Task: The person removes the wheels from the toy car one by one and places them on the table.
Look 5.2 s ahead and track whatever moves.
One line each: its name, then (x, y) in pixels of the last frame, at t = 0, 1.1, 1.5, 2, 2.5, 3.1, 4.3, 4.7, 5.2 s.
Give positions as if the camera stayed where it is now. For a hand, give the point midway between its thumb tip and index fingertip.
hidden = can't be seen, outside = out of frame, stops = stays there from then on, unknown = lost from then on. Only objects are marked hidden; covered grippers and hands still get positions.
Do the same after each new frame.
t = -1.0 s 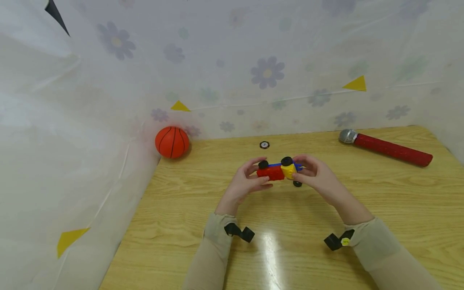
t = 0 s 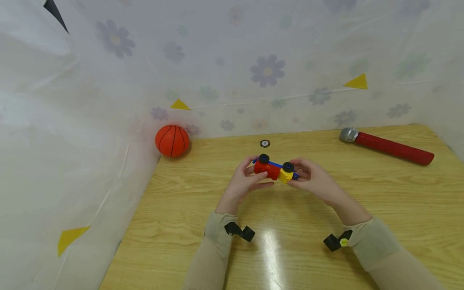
black toy wheel: (288, 167) (286, 170) (284, 171) (283, 174) (283, 174) (283, 176) stops
black toy wheel: (264, 159) (268, 153) (269, 155) (273, 159) stops

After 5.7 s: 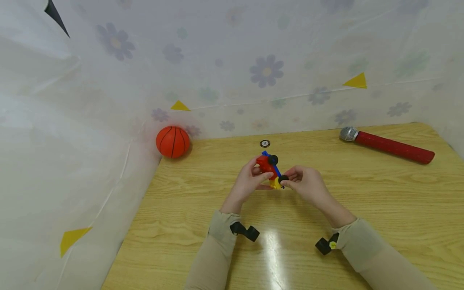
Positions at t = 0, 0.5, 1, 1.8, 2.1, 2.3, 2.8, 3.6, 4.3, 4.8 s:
black toy wheel: (283, 179) (284, 177) (283, 177) (297, 169) (307, 168) (313, 167) (325, 169) (336, 174) (333, 177) (333, 178)
right hand: (285, 181) (285, 180) (287, 179) (300, 168) (309, 166) (315, 165) (327, 167) (337, 171) (336, 176) (336, 177)

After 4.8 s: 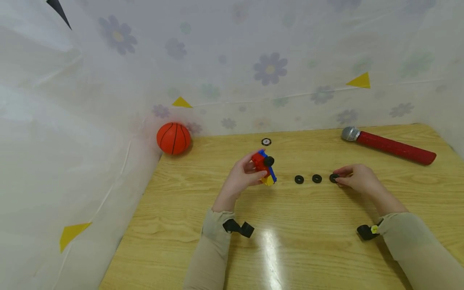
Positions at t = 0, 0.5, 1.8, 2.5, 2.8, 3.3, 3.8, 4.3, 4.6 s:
red, yellow and blue toy car: (265, 168) (265, 168) (266, 170) (271, 174) (272, 174) (273, 176) (275, 178) stops
black toy wheel: (269, 161) (268, 161) (270, 162) (274, 165) (275, 165) (277, 167) (279, 170) stops
left hand: (268, 160) (266, 159) (268, 160) (272, 163) (273, 164) (275, 166) stops
right hand: (337, 177) (337, 176) (312, 162) (290, 162) (284, 163) (281, 168) (280, 171) stops

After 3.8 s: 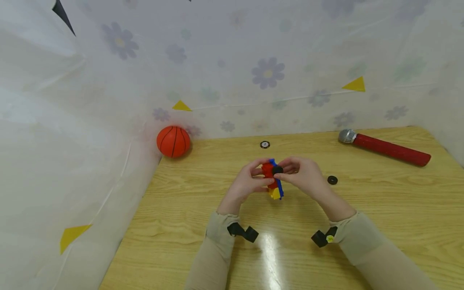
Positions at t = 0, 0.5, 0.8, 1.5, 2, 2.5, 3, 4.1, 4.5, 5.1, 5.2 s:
black toy wheel: (278, 171) (278, 171) (279, 172) (280, 173) (281, 174) (281, 173) (282, 174) (284, 168) (288, 169) (300, 167) (302, 166)
right hand: (278, 172) (278, 172) (280, 173) (281, 177) (283, 179) (283, 180) (285, 180) (286, 174) (290, 173) (302, 169) (304, 169)

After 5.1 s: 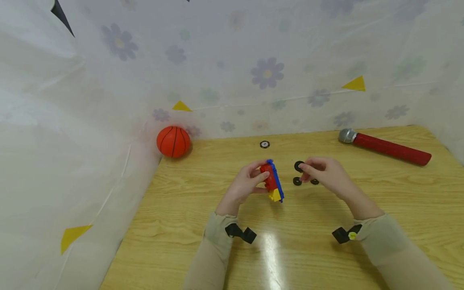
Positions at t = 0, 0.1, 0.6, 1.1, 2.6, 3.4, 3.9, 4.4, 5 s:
black toy wheel: (299, 167) (302, 166) (313, 164) (327, 163) (352, 171) (351, 177) stops
right hand: (302, 169) (304, 169) (317, 165) (331, 165) (354, 169) (354, 174) (353, 176) (353, 173) (337, 162)

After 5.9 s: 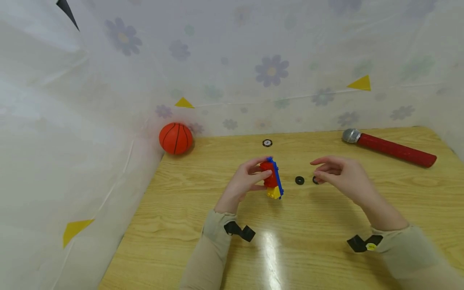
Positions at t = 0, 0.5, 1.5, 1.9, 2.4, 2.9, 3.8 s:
red, yellow and blue toy car: (272, 178) (275, 179) (278, 183) (278, 182) (278, 181) (282, 179) (289, 180)
left hand: (273, 164) (276, 167) (281, 171) (281, 171) (279, 173) (282, 175) (282, 182)
right hand: (314, 168) (302, 167) (285, 170) (285, 171) (287, 171) (292, 170) (303, 168)

